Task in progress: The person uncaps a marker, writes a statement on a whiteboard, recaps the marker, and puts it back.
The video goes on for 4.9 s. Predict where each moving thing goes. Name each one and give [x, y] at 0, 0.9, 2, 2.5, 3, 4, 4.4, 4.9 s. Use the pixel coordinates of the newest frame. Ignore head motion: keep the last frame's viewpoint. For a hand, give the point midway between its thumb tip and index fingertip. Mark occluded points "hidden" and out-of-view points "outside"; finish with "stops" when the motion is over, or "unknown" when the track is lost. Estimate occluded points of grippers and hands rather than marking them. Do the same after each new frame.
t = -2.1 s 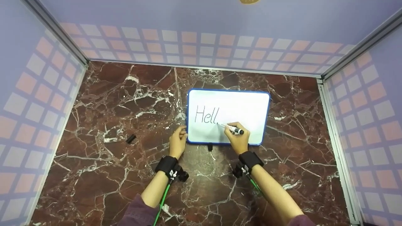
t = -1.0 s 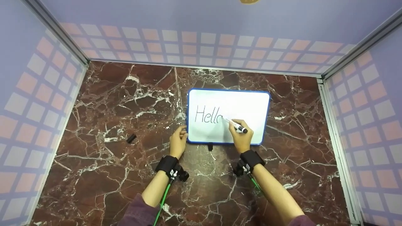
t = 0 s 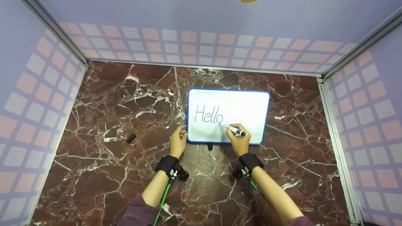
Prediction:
white whiteboard marker: [234, 130] [240, 128] [242, 129] [242, 124] [242, 129] [246, 125] [245, 129] [245, 131]
right hand: [227, 124] [232, 121] [234, 122] [235, 118] [234, 122] [239, 118] [238, 122] [238, 125]

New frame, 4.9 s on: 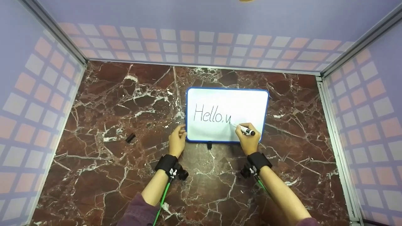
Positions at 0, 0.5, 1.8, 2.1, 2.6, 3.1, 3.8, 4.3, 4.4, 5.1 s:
white whiteboard marker: [244, 129] [247, 125] [248, 128] [249, 126] [253, 126] [249, 129] [256, 125] [255, 124] [255, 125] [253, 129]
right hand: [237, 123] [241, 119] [241, 122] [243, 119] [246, 120] [243, 124] [249, 119] [249, 118] [248, 118] [246, 123]

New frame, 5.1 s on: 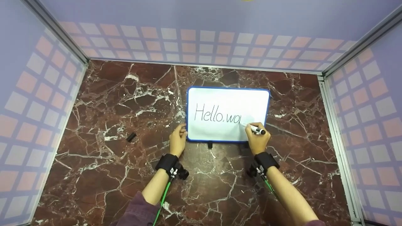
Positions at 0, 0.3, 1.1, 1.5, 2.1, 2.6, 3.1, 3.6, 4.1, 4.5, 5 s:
white whiteboard marker: [254, 129] [255, 127] [259, 125] [261, 123] [261, 123] [260, 128] [260, 130] [267, 128] [265, 126] [262, 129] [263, 131]
right hand: [247, 122] [248, 121] [253, 118] [255, 116] [255, 115] [254, 121] [254, 124] [260, 122] [259, 120] [256, 122] [257, 124]

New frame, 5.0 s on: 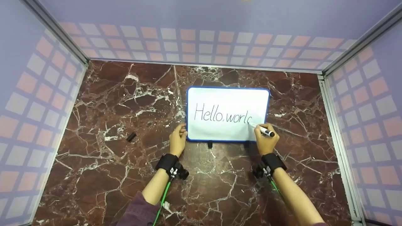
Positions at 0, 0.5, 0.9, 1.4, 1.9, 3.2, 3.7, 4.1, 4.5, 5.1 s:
white whiteboard marker: [263, 130] [267, 126] [267, 123] [266, 127] [265, 131] [272, 123] [270, 128] [270, 129] [269, 131] [273, 130]
right hand: [257, 124] [261, 119] [262, 116] [260, 120] [259, 124] [266, 116] [264, 121] stops

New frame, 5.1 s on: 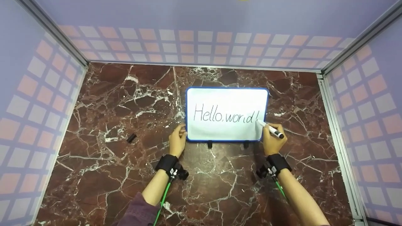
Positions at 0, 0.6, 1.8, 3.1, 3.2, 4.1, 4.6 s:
white whiteboard marker: [272, 129] [277, 124] [277, 131] [273, 126] [271, 126] [253, 132] [249, 134]
black marker cap: [132, 138] [132, 138] [132, 137] [180, 123] [185, 124] [214, 131] [219, 133]
left hand: [184, 126] [165, 122] [131, 134] [181, 121] [185, 121] [214, 127] [219, 130]
right hand: [265, 122] [272, 118] [273, 124] [273, 122] [271, 122] [255, 128] [251, 130]

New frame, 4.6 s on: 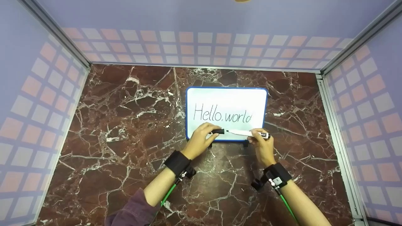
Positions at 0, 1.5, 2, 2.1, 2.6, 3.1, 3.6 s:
white whiteboard marker: [248, 133] [244, 136] [243, 136] [242, 136] [235, 141] [231, 151] [227, 162]
black marker cap: [218, 131] [222, 134] [223, 135] [222, 134] [217, 136] [213, 147] [210, 160]
left hand: [218, 129] [223, 132] [223, 132] [221, 132] [212, 133] [183, 117] [166, 114]
right hand: [250, 129] [242, 132] [242, 132] [240, 133] [233, 140] [228, 149] [225, 160]

